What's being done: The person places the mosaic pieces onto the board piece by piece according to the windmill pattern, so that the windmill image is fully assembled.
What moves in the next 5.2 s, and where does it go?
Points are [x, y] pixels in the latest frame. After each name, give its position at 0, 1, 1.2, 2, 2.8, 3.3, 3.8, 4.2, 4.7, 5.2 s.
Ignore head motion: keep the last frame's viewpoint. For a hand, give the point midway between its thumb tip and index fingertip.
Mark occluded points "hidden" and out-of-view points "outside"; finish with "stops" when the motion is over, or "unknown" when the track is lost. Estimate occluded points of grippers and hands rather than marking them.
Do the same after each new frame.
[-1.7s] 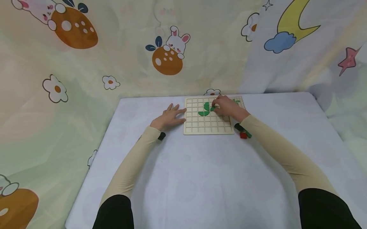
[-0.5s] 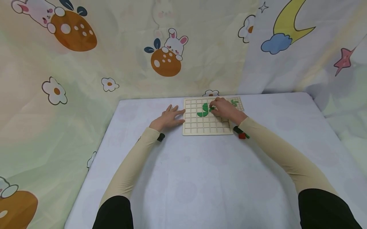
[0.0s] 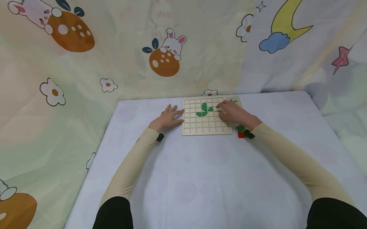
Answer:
green quarter-circle tile: hidden [240, 122] [240, 120] [234, 116] [217, 108] stops
right hand: [220, 111] [244, 119] [243, 119] [238, 118] [219, 111] [219, 109] [219, 109] [224, 112] [241, 127] [242, 124]

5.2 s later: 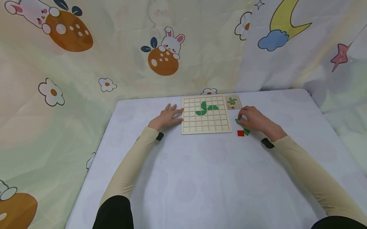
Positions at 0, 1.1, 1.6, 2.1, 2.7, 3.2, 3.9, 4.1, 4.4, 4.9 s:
green quarter-circle tile: [237, 122] [237, 120] [235, 118] [221, 116] [212, 112] stops
right hand: [241, 122] [239, 122] [238, 121] [223, 117] [214, 113] [211, 113] [216, 110] [227, 112] [246, 125] [252, 132]

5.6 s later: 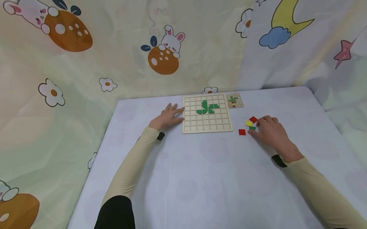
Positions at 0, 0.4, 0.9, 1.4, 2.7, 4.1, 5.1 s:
green quarter-circle tile: [252, 128] [252, 128] [248, 122] [218, 119] [211, 115] stops
red square tile: [253, 120] [253, 120] [253, 120] [253, 120] [253, 120] [253, 116] [204, 120]
right hand: [256, 131] [256, 132] [252, 126] [220, 122] [214, 118] [257, 119] [208, 120]

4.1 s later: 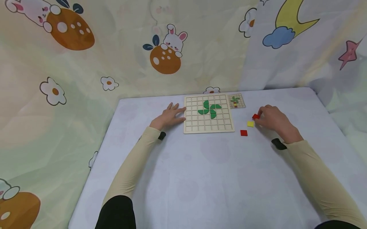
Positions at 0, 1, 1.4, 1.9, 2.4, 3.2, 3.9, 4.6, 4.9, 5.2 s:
red square tile: [256, 117] [206, 120] [207, 118] stops
yellow square tile: [251, 124] [251, 124] [251, 124] [251, 124] [248, 123] [243, 121] [208, 122] stops
right hand: [260, 120] [210, 121] [210, 119] [210, 118] [232, 120] [244, 123] [209, 125] [210, 125] [222, 124] [245, 131]

